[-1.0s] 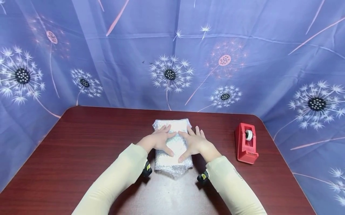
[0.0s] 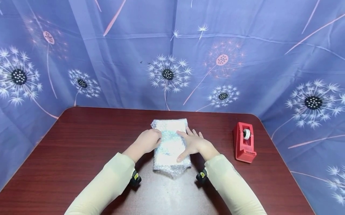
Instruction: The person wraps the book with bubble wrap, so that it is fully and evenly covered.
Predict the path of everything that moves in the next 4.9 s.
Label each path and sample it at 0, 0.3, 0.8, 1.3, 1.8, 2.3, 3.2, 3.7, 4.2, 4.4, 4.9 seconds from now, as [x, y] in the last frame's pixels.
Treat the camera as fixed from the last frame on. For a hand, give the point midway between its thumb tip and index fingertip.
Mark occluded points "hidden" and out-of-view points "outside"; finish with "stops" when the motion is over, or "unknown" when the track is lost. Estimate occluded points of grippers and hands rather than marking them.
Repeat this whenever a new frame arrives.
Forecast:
left hand: [161, 141] [162, 135] [175, 143] [175, 145] [173, 139] stops

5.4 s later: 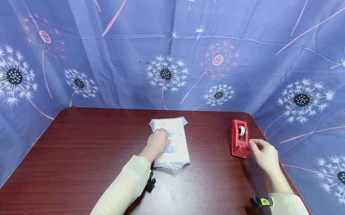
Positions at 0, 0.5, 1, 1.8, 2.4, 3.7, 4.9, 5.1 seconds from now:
right hand: [252, 141] [248, 145] [247, 143] [245, 144] [247, 142] [248, 143] [254, 153] [253, 154]

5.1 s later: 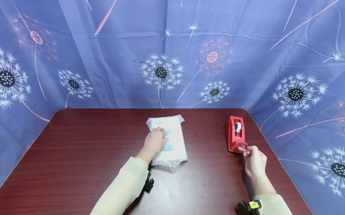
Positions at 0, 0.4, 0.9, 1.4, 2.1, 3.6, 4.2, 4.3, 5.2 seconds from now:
piece of clear tape: [243, 145] [244, 146] [242, 144] [241, 146] [241, 145] [241, 146] [239, 150] [240, 148] [234, 146]
right hand: [249, 149] [249, 147] [244, 144] [243, 147] [241, 148] [242, 151] [243, 154] [242, 154] [233, 152]

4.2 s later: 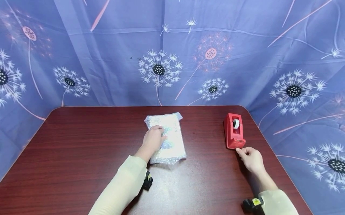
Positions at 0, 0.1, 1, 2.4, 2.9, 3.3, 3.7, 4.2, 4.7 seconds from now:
piece of clear tape: [238, 147] [239, 145] [232, 143] [203, 136] [196, 133] [190, 133] [179, 132] [169, 131] [169, 133]
right hand: [241, 152] [241, 151] [232, 150] [205, 141] [199, 138] [192, 136] [182, 136] [173, 134] [173, 134]

